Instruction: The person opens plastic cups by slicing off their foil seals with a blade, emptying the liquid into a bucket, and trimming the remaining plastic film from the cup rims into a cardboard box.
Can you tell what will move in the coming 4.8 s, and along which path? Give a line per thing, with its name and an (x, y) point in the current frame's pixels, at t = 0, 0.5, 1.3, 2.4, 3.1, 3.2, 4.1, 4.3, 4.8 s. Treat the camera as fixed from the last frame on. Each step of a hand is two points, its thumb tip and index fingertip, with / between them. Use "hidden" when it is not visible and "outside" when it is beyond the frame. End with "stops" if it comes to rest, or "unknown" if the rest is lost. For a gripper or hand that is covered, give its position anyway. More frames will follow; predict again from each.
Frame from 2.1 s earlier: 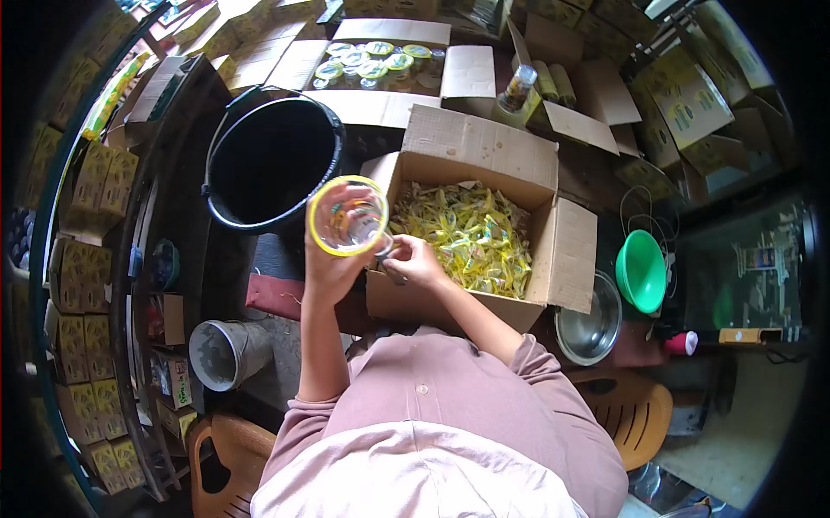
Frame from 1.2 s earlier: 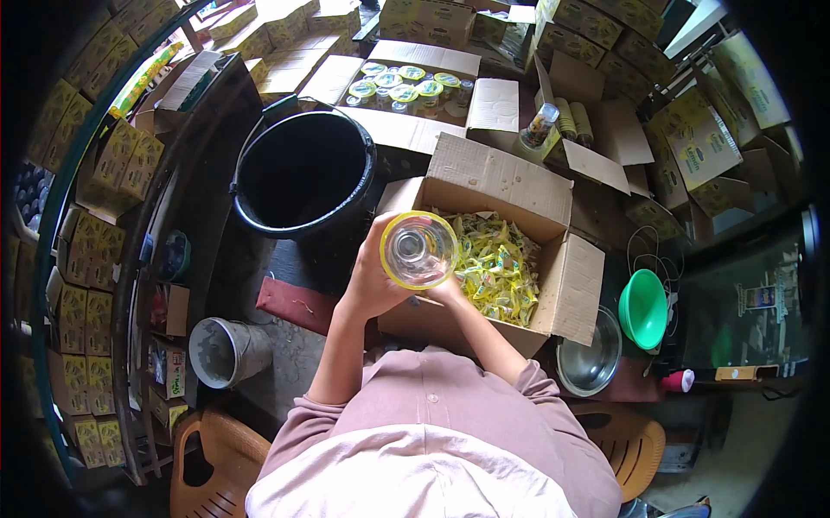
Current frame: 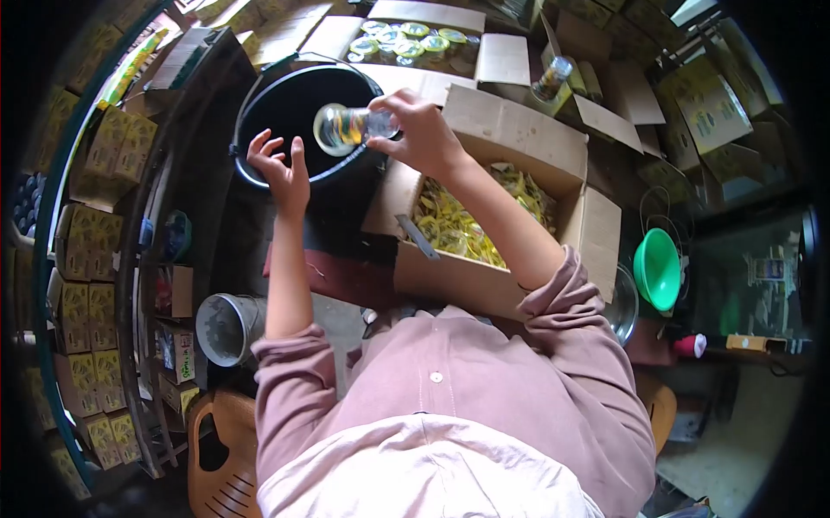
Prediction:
clear plastic cup with yellow rim: (353, 127) (389, 105) (579, 59) (556, 79) (557, 82) (558, 82) (556, 74) stops
left hand: (298, 139)/(266, 132) (311, 139)/(280, 136) (315, 137)/(291, 132) stops
right hand: (371, 144)/(373, 109) (417, 122)/(432, 103) (583, 46)/(600, 42) (547, 108)/(557, 111) (550, 108)/(553, 110) (550, 108)/(554, 110) (502, 197)/(499, 196) (494, 209)/(478, 199) (469, 131)/(448, 103)

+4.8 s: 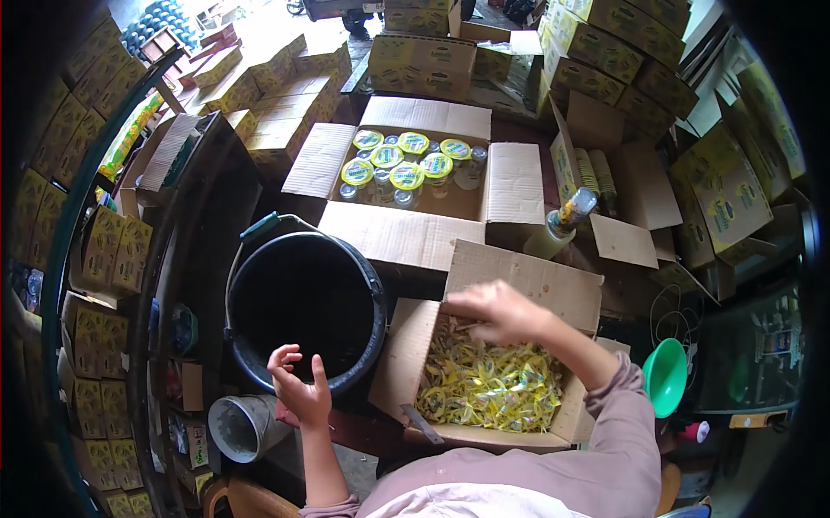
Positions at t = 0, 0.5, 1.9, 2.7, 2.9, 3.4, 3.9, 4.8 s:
clear plastic cup with yellow rim: (407, 180) (404, 178) (260, 398) (275, 361) (283, 366) (283, 371) (291, 371) (284, 359)
flat metal cutter blade: (421, 425) (421, 425) (419, 418) (287, 371) (290, 353) (289, 371) (294, 374) (319, 373)
left hand: (315, 358)/(289, 349) (311, 361)/(288, 350) (224, 380)/(235, 348) (312, 363)/(262, 333) (310, 372)/(284, 338) (317, 380)/(288, 343) (321, 381)/(295, 339) (315, 369)/(280, 330)
right hand: (476, 329)/(453, 298) (394, 203)/(419, 195) (422, 430)/(438, 398) (309, 385)/(289, 371) (318, 369)/(295, 353) (316, 388)/(290, 373) (313, 392)/(291, 379) (353, 393)/(327, 380)

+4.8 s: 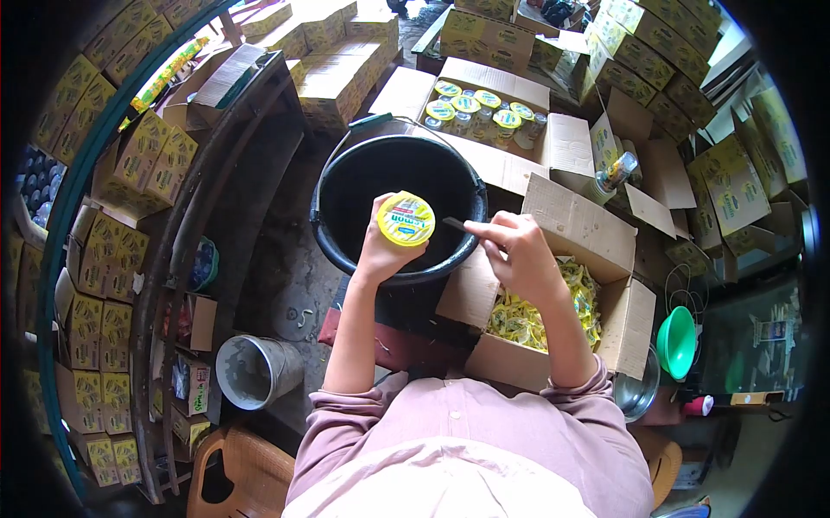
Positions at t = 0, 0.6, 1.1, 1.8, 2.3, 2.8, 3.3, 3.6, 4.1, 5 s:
clear plastic cup with yellow rim: (406, 223) (396, 219) (397, 219) (399, 220) (399, 219) (395, 214) (372, 209) (366, 202) stops
flat metal cutter blade: (458, 225) (406, 208) (400, 210) (406, 218) (404, 224) (502, 245) (642, 386) hidden hidden hidden
left hand: (427, 243)/(402, 197) (425, 229)/(377, 200) (423, 226)/(378, 199) (424, 231)/(381, 202) (425, 229)/(380, 200) (418, 226)/(413, 185) (394, 225)/(407, 203) (391, 216)/(400, 201) (393, 216)/(403, 200) (383, 224)/(400, 193)
right hand: (490, 245)/(471, 228) (426, 223)/(410, 204) (419, 227)/(405, 209) (424, 234)/(411, 219) (427, 235)/(412, 222) (514, 264)/(512, 244) (634, 389)/(638, 389) (626, 382)/(630, 382) (634, 375)/(633, 377) (644, 387)/(650, 377)

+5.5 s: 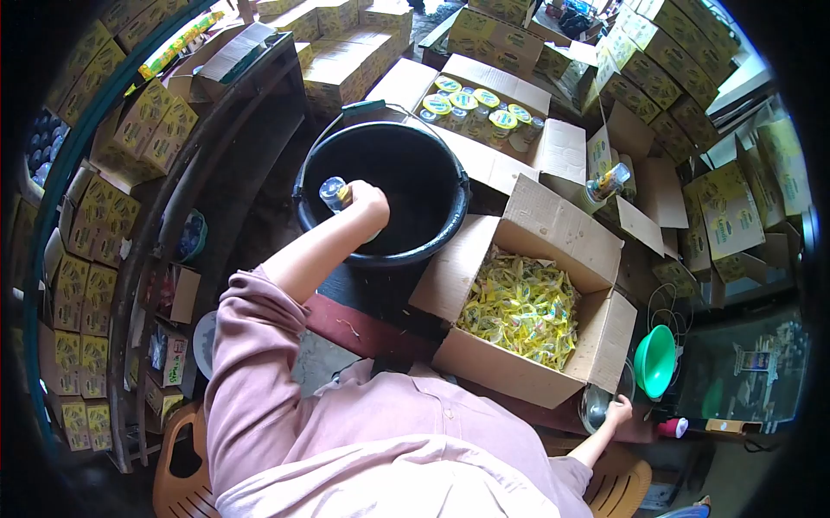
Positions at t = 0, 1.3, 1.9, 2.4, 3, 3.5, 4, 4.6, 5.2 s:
clear plastic cup with yellow rim: (348, 202) (337, 204) (335, 186) (340, 201) (390, 184) (389, 196) (395, 203) (401, 216) (403, 253)
flat metal cutter blade: hidden (633, 410) (416, 187) (437, 187) (431, 178) (423, 186) (423, 197) (432, 196) (433, 214)
left hand: (369, 213)/(369, 206) (351, 231)/(344, 207) (359, 198)/(340, 171) (356, 221)/(341, 196) (396, 198)/(394, 169) (401, 217)/(380, 175) (406, 223)/(393, 185) (413, 242)/(412, 197) (403, 268)/(435, 240)
right hand: (613, 400)/(623, 395) (634, 402)/(636, 413) (429, 197)/(428, 179) (444, 201)/(451, 188) (452, 188)/(445, 177) (450, 204)/(440, 190) (451, 211)/(442, 199) (447, 202)/(441, 165) (447, 221)/(440, 181)

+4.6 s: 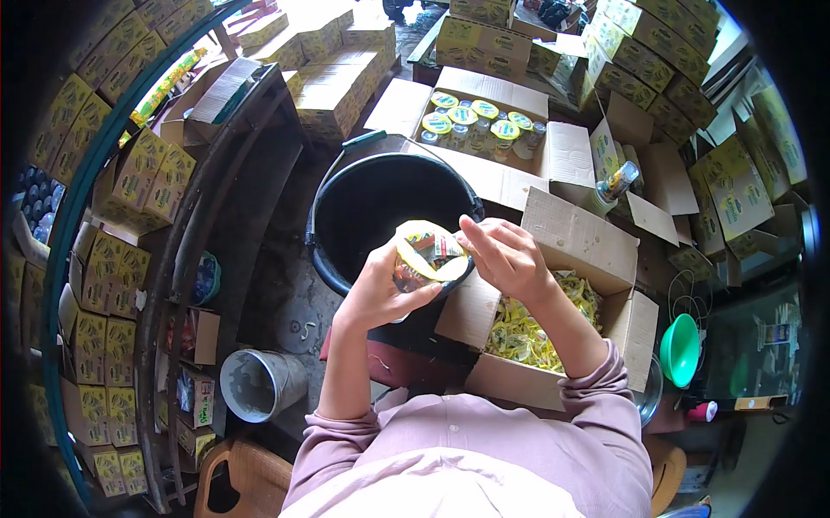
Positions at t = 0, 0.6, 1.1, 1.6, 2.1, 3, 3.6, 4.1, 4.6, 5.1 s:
clear plastic cup with yellow rim: (423, 264) (431, 305) (504, 345) (579, 342) (605, 342) (611, 324) (610, 333) (612, 338) (600, 348) (604, 359)
flat metal cutter blade: (453, 243) (457, 264) hidden hidden hidden hidden (659, 311) (657, 315) (642, 324) (632, 332)
left hand: (438, 290)/(431, 242) (433, 323)/(461, 286) (498, 348)/(521, 300) (584, 362)/(579, 327) (609, 370)/(612, 335) (608, 353)/(612, 303) (610, 356)/(614, 317) (609, 368)/(622, 325) (604, 378)/(615, 330) (604, 385)/(619, 358)
right hand: (468, 246)/(460, 213) (470, 267)/(461, 234) (551, 321)/(550, 308) (618, 345)/(634, 332) (636, 333)/(656, 315) (640, 319)/(657, 298) (639, 326)/(656, 308) (638, 333)/(653, 316) (633, 335)/(645, 319) (628, 341)/(639, 327)

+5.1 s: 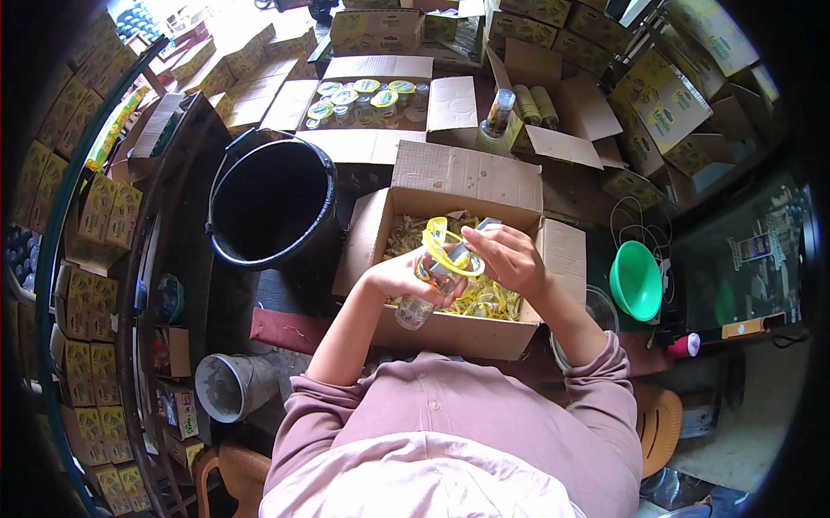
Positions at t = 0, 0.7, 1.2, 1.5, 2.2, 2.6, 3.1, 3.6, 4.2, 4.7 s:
clear plastic cup with yellow rim: (438, 273) (439, 282) (425, 254) (422, 219) (405, 217) (412, 221) (417, 221) stops
flat metal cutter blade: (469, 237) (481, 220) (498, 237) (505, 244) (461, 222) (455, 228) (457, 224) (463, 212) stops
left hand: (444, 302)/(467, 273) (417, 294)/(473, 288) (434, 290)/(442, 239) (432, 249)/(415, 199) (430, 245)/(394, 193) (445, 250)/(393, 197) (449, 249)/(392, 205) (452, 254)/(402, 212) (449, 249)/(403, 209) (450, 249)/(398, 215)
right hand: (476, 251)/(467, 227) (471, 253)/(462, 240) (521, 268)/(498, 243) (509, 249)/(502, 234) (459, 236)/(467, 221) (448, 242)/(461, 229) (445, 241)/(460, 228) (455, 232)/(464, 219) (454, 240)/(465, 231) (453, 235)/(462, 225)

